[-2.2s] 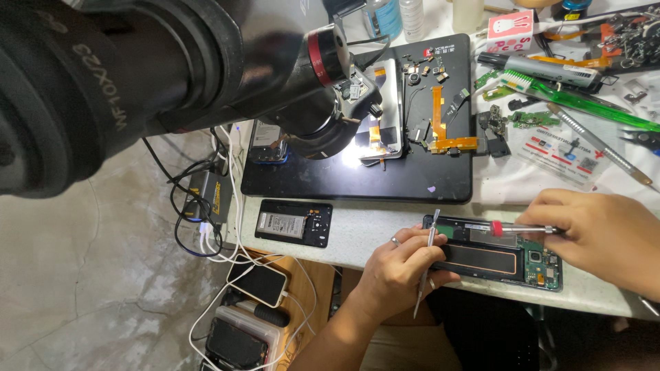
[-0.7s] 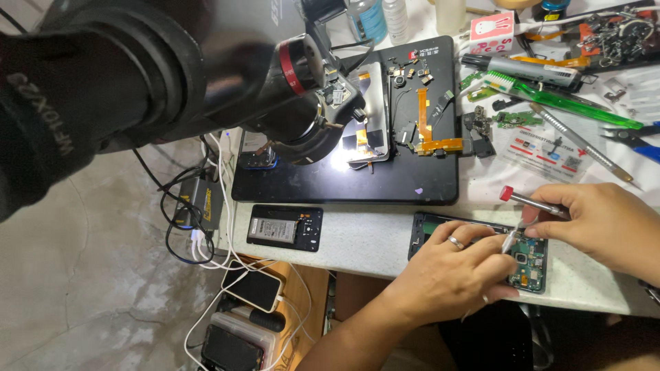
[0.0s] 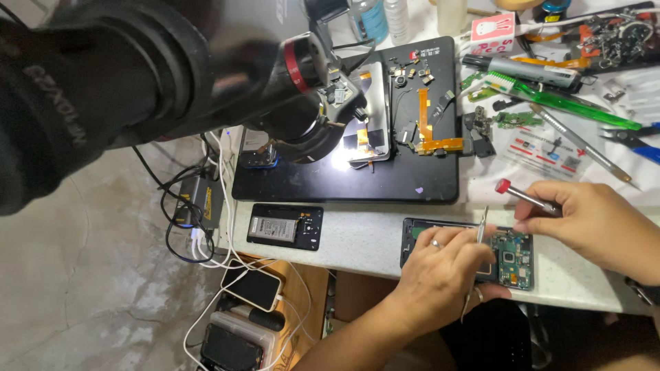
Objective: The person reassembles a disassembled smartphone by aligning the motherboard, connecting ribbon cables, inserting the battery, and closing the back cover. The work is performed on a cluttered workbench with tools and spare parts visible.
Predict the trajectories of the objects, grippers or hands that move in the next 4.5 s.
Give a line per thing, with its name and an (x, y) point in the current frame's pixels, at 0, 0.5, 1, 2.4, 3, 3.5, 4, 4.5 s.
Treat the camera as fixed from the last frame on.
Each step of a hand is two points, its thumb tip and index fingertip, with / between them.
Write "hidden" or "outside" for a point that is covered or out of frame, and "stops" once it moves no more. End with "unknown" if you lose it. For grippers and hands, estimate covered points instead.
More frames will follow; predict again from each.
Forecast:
red-capped precision screwdriver: (530, 199) (520, 198) (520, 202) (518, 202) (521, 200) (520, 198) (518, 203) (560, 146)
thin metal pry tool: (474, 262) (475, 259) (490, 265) (468, 258) (480, 261) (484, 264) stops
left hand: (504, 290)/(487, 258) (504, 294)/(487, 256) (504, 291)/(494, 267) (483, 265)/(481, 252) (480, 270)/(490, 259) (493, 273)/(493, 263) stops
right hand: (514, 225)/(522, 221) (497, 227)/(520, 225) (503, 228)/(514, 222) (505, 233)/(523, 228) (505, 229)/(520, 225) (506, 226)/(517, 220) (505, 229)/(514, 226) (559, 164)/(564, 137)

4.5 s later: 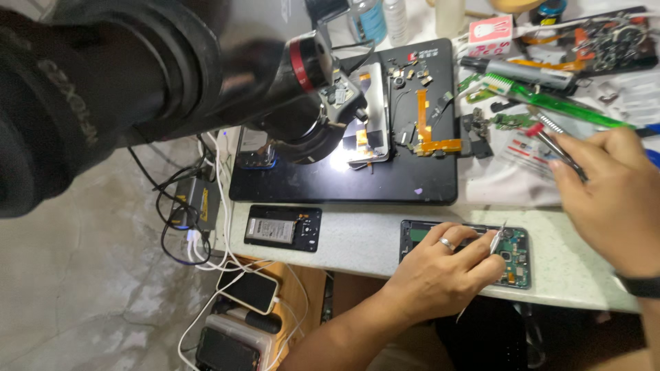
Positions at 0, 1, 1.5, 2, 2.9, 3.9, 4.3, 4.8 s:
red-capped precision screwdriver: (557, 150) (529, 145) stops
thin metal pry tool: (483, 268) (460, 258) (464, 259) (466, 259) (468, 261) (462, 259) stops
left hand: (490, 272)/(488, 264) (469, 255)/(473, 250) (472, 259)/(477, 250) (477, 256)/(479, 250) (475, 259)/(481, 250) (470, 251)/(476, 248) stops
right hand: (556, 168)/(560, 141) (513, 240)/(503, 235) (512, 271)/(501, 236) (512, 270)/(506, 233) (522, 274)/(507, 231) (565, 278)/(534, 260) (550, 293)/(514, 278) (529, 295)/(510, 272)

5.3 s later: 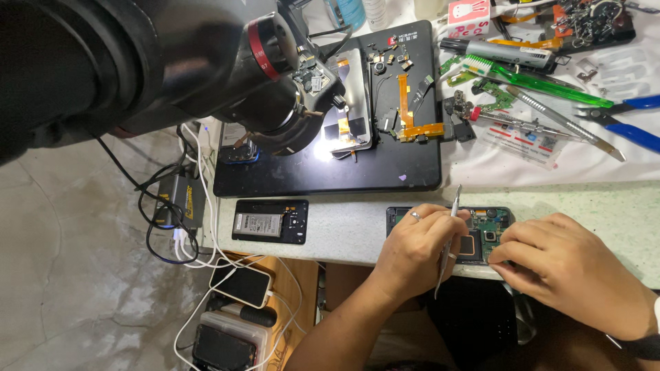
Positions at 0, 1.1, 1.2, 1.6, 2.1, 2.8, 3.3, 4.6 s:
thin metal pry tool: (448, 242) (447, 245) (450, 246) (454, 244) (468, 284) (461, 277) (459, 281) (447, 258)
left hand: (459, 231)/(459, 229) (473, 257)/(462, 238) (476, 262)/(464, 240) (471, 252)/(466, 237) (476, 291)/(476, 287) (471, 276)/(476, 271) (470, 279)/(472, 273) (456, 254)/(458, 249)
right hand: (501, 273)/(501, 262) (500, 271)/(490, 230) (502, 270)/(493, 233) (498, 259)/(500, 249) (500, 256)/(494, 247) (522, 268)/(503, 256) (534, 284)/(506, 253) (543, 248)/(535, 232)

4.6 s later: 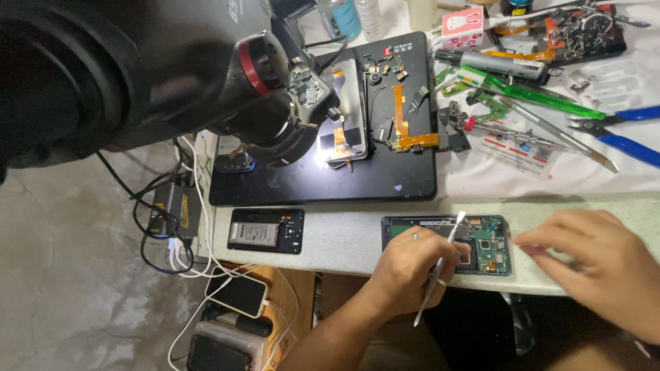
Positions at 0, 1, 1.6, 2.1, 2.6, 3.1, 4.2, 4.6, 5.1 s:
thin metal pry tool: (439, 268) (447, 270) (446, 270) (446, 271) (449, 274) (446, 268) (450, 270) (416, 237) (415, 244)
left hand: (448, 264)/(449, 259) (456, 264)/(462, 256) (455, 264)/(462, 257) (457, 265)/(465, 254) (466, 262)/(478, 246) (471, 264)/(467, 257) (469, 267)/(469, 259) (449, 236)/(440, 233) (448, 249)/(436, 248)
right hand: (534, 257)/(527, 242) (510, 256)/(495, 239) (587, 218)/(600, 249) (594, 222)/(602, 250) (612, 214)/(628, 255) (567, 231)/(562, 214) (537, 259)/(510, 239) (540, 247)/(531, 233) (508, 267)/(510, 246)

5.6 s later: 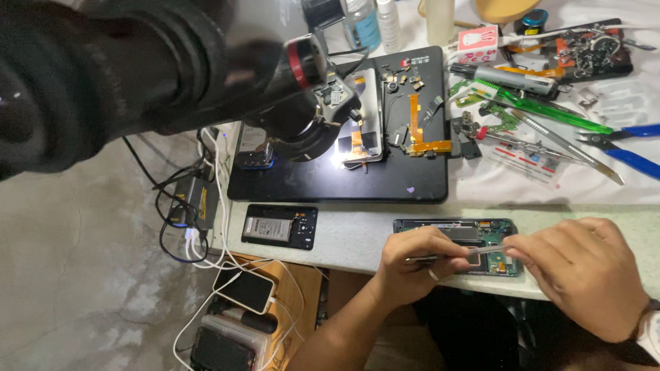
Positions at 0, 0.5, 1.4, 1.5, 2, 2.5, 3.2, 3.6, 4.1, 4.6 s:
thin metal pry tool: (457, 254) (436, 176) (482, 148) (487, 145) (512, 130) stops
silver phone battery: (267, 228) (267, 228) (267, 228) (267, 228) (270, 228) (273, 229) (271, 232) (265, 234) (262, 232) (288, 221)
left hand: (470, 264)/(463, 251) (435, 194)/(447, 175) (536, 153)/(530, 144) (546, 147)/(540, 135) (274, 233)/(282, 227) (268, 240)/(267, 215) (267, 239)/(255, 221) (267, 241)/(254, 229) (255, 241)/(248, 230) (287, 229)/(276, 223)
right hand: (515, 256)/(515, 243) (523, 247)/(545, 251) (537, 241)/(542, 233) (536, 246)/(544, 240) (509, 284)/(516, 230) (509, 278)/(505, 224) stops

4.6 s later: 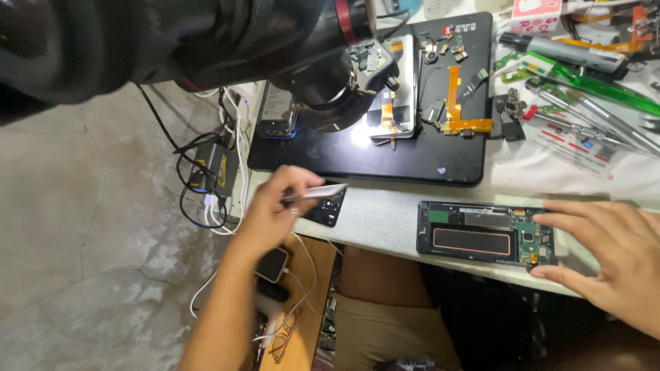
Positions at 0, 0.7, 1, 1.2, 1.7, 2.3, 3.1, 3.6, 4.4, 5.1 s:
silver phone battery: (315, 193) (505, 246) (505, 243) (493, 231) (481, 244) (480, 246) (485, 247) (483, 247) (498, 246) hidden
left hand: (313, 201)/(303, 193) (510, 263)/(509, 226) (486, 266)/(506, 225) (467, 249)/(484, 217) (458, 263)/(468, 245) (455, 263)/(468, 247) (463, 265)/(476, 247) (453, 263)/(460, 245) (507, 246)/(532, 223) (526, 250)/(523, 240)
right hand: (540, 269)/(546, 216) (557, 255)/(559, 248) (553, 247)/(554, 247) (557, 246)/(552, 240) (546, 272)/(551, 233) (548, 273)/(549, 233) (548, 274)/(545, 234) (557, 253)/(556, 226) (559, 258)/(547, 229) (558, 257)/(555, 231)

